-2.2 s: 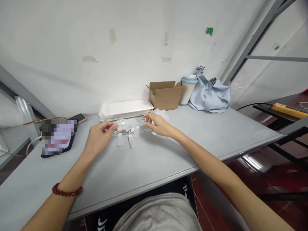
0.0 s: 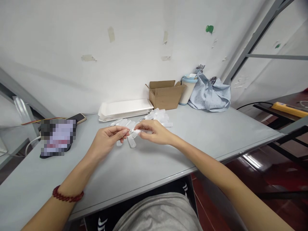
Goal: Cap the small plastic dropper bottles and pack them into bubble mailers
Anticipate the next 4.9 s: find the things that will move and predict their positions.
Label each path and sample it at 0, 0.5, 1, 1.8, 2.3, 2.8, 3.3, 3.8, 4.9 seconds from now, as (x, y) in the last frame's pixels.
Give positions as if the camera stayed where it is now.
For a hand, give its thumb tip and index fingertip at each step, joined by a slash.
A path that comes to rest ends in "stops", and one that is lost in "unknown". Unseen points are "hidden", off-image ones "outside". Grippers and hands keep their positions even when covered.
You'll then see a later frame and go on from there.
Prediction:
left hand: (129, 130)/(129, 132) (129, 130)/(130, 132) (130, 130)/(130, 133) (130, 131)/(130, 133) (130, 131)/(130, 133) (131, 131)/(130, 135) (135, 135)/(133, 139) (130, 129)/(131, 134) (124, 128)/(121, 124)
right hand: (139, 133)/(135, 133) (139, 134)/(135, 134) (138, 134)/(135, 134) (139, 133)/(134, 135) (140, 133)/(135, 134) (140, 134)/(134, 135) (140, 136)/(134, 138) (138, 134)/(136, 132) (149, 126)/(148, 124)

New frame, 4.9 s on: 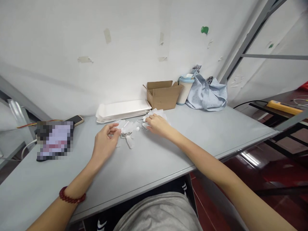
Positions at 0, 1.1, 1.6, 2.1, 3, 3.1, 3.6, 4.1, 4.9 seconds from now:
small translucent dropper bottle: (146, 123) (134, 126) (134, 126) (133, 128) (133, 133) (133, 132) (129, 132) hidden hidden
small translucent dropper bottle: hidden hidden hidden hidden hidden hidden (153, 122) (144, 122) (136, 129)
left hand: (122, 129)/(119, 125) (126, 129)/(126, 132) (126, 129)/(126, 130) (126, 129)/(126, 131) (128, 132)/(129, 135) (128, 131)/(128, 134) (117, 128)/(118, 124) (123, 127)/(125, 128) (129, 131)/(129, 135)
right hand: (148, 126)/(147, 125) (139, 119)/(138, 123) (139, 120)/(138, 123) (138, 123)/(137, 126) (136, 127)/(135, 130) (137, 127)/(136, 129) (158, 132)/(158, 129) (146, 122)/(142, 125) (142, 125)/(139, 129)

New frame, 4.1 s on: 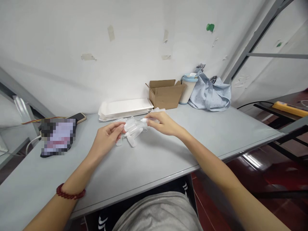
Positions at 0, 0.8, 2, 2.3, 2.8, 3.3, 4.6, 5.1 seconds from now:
small translucent dropper bottle: (146, 121) (138, 127) (137, 132) (137, 132) (138, 137) (139, 141) hidden hidden
small translucent dropper bottle: hidden hidden hidden hidden hidden hidden (150, 118) (142, 121)
left hand: (125, 126)/(127, 126) (131, 130)/(131, 134) (133, 132)/(133, 134) (133, 132)/(133, 134) (136, 138)/(135, 141) (136, 142)/(137, 145) (124, 129)/(124, 126) (130, 130)/(131, 127)
right hand: (148, 121)/(144, 124) (144, 124)/(141, 128) (143, 130)/(138, 131) (142, 130)/(138, 132) (142, 135)/(140, 138) (143, 140)/(139, 144) (151, 115)/(150, 118) (145, 114)/(148, 123)

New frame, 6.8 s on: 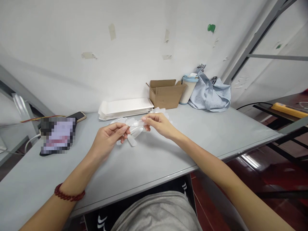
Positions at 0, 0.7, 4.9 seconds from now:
small translucent dropper bottle: (137, 125) (136, 131) hidden
left hand: (129, 127)/(130, 130) (130, 130)/(130, 134) (128, 114)/(128, 114)
right hand: (142, 118)/(147, 129) (139, 124)/(141, 133) (149, 114)/(148, 111)

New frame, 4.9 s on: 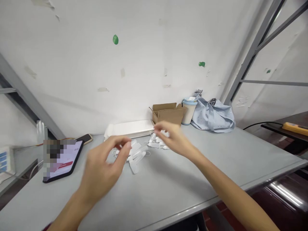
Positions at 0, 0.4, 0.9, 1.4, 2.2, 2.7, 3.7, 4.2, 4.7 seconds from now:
small translucent dropper bottle: hidden (150, 142) (140, 148) (139, 152) (140, 153) (139, 155) (139, 155) (138, 150) (135, 149)
left hand: (131, 141)/(131, 140) (126, 147)/(127, 149) (132, 150)/(135, 142) (135, 149)/(136, 154) (135, 149)/(136, 156) (136, 151)/(136, 156) (136, 151)/(136, 157) (130, 147)/(129, 152) (123, 147)/(124, 147)
right hand: (152, 138)/(151, 134) (152, 145)/(151, 145) (148, 147)/(143, 146) (147, 151)/(142, 148) (147, 150)/(142, 149) (146, 152)/(142, 151) (145, 152)/(139, 151) (149, 145)/(145, 144) (158, 143)/(152, 138)

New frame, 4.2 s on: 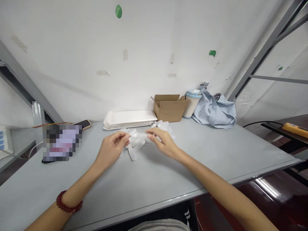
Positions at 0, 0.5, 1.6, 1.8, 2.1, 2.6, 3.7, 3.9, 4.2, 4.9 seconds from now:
small translucent dropper bottle: hidden (154, 128) (147, 133) (143, 138) (142, 138) (141, 141) (142, 145) (143, 146) (143, 144) (141, 148)
left hand: (130, 135)/(129, 139) (122, 134)/(123, 134) (133, 140)/(135, 134) (135, 142)/(139, 140) (135, 141)/(136, 143) (138, 140)/(139, 145) (137, 145)/(139, 151) (137, 145)/(139, 152) (137, 145)/(138, 150) (133, 152)/(131, 157)
right hand: (149, 134)/(145, 133) (158, 134)/(152, 129) (151, 135)/(145, 131) (149, 139)/(142, 133) (149, 139)/(144, 134) (146, 141)/(144, 142) (145, 146)/(144, 147) (144, 147)/(144, 147) (147, 145)/(146, 142) (167, 146)/(166, 142)

